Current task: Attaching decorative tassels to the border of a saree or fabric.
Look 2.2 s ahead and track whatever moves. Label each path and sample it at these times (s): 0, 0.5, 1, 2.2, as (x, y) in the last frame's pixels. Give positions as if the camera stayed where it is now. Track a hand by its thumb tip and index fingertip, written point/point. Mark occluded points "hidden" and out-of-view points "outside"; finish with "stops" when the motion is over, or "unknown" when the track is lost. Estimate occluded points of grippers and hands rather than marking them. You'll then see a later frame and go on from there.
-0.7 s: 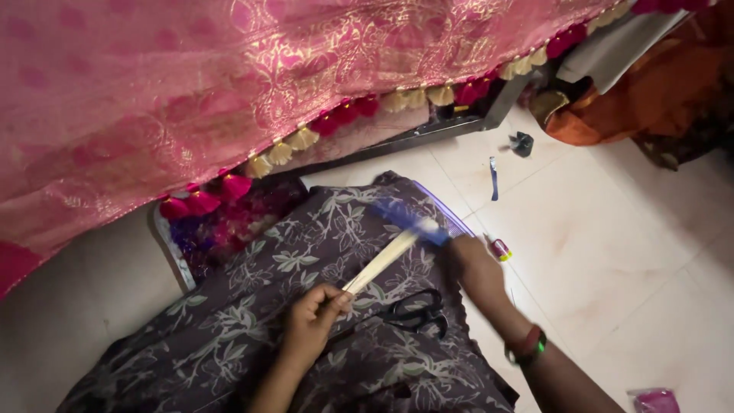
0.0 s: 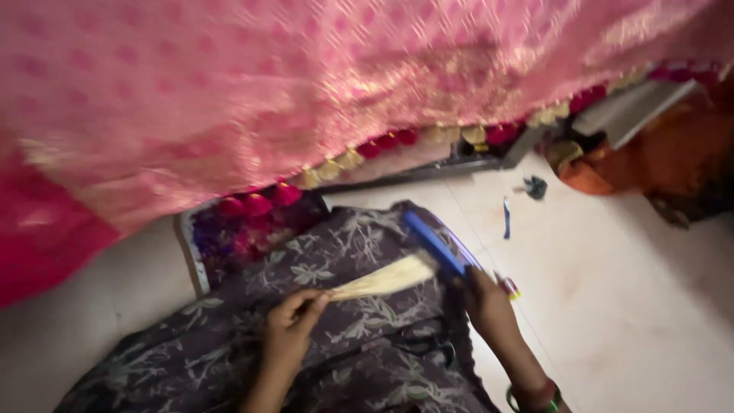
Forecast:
blue plastic comb: (437, 245) outside stops
bundle of cream-gold thread: (382, 280) (349, 360) (320, 302) hidden
left hand: (327, 300)/(331, 298) (340, 365)/(332, 357) (259, 355)/(256, 363) (218, 281)/(238, 274)
right hand: (462, 279)/(467, 273) (362, 361)/(351, 349) (434, 205)/(417, 211) (295, 270)/(285, 268)

